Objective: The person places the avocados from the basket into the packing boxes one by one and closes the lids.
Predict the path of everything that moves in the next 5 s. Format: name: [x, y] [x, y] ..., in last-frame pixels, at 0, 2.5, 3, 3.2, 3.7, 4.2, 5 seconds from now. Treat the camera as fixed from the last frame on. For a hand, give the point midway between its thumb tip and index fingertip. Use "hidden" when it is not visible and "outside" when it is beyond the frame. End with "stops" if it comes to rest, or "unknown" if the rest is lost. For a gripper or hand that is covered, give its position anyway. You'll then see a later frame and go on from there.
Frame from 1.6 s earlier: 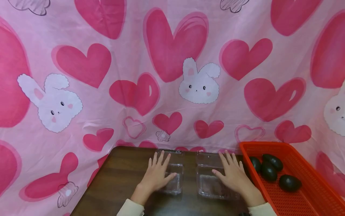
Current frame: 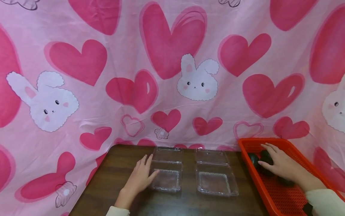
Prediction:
dark green avocado: [286, 181] hidden hidden hidden [280, 166] [273, 162] [250, 156]
left hand: [155, 164] [147, 175] stops

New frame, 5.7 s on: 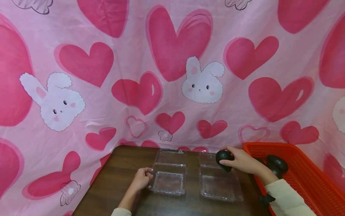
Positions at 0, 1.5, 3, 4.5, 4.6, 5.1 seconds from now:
dark green avocado: [225, 160] [177, 171] [164, 179] [162, 177] stops
right hand: [221, 159] [176, 168] [163, 176] [170, 173] [171, 172] [180, 166]

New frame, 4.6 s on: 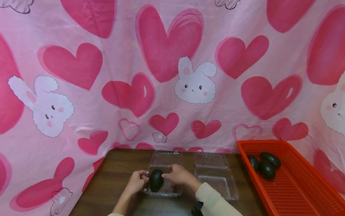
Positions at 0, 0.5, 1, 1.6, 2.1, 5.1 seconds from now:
right hand: [166, 175] [175, 168] [190, 160] [220, 154] [237, 152] [264, 167]

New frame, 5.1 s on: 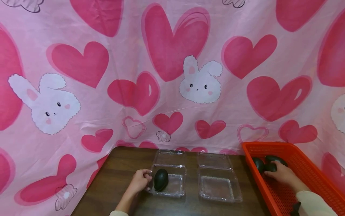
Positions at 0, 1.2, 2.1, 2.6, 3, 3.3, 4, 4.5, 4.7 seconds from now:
dark green avocado: [270, 169] [263, 151] [231, 156] [211, 160] [202, 166] [193, 169] [179, 174] [174, 176] [173, 177]
right hand: [270, 170] [263, 149] [229, 154] [210, 158] [200, 164] [190, 167] [175, 173] [170, 176] [169, 178]

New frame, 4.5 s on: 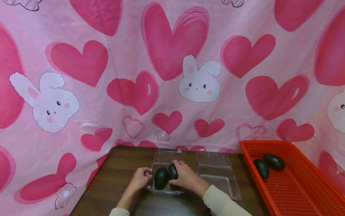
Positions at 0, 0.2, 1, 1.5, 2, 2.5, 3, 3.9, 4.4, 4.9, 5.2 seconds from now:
right hand: [170, 175] [169, 176] [170, 176] [177, 163] [184, 156] [186, 159] [186, 159] [185, 149] [185, 145] [183, 157] [183, 165]

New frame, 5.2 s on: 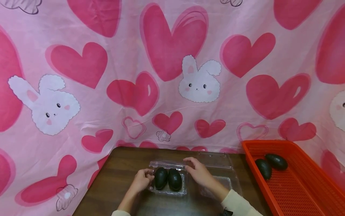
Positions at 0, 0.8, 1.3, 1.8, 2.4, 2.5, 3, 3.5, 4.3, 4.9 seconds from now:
dark green avocado: [161, 178] [161, 178] [161, 178] [161, 178] [160, 177] [161, 176] [158, 169] [156, 166] stops
dark green avocado: [174, 179] [174, 179] [174, 179] [174, 179] [174, 178] [174, 177] [171, 170] [168, 166] stops
clear plastic clamshell box: [169, 178] [168, 179] [169, 179] [168, 178] [169, 178] [168, 177] [165, 171] [163, 167] stops
left hand: [153, 177] [151, 179] [151, 185] [150, 185] [150, 185] [150, 185] [148, 177] [146, 172] [147, 160] [170, 165]
right hand: [184, 166] [188, 183] [186, 185] [186, 184] [186, 185] [186, 184] [181, 176] [177, 173] [197, 171] [229, 164]

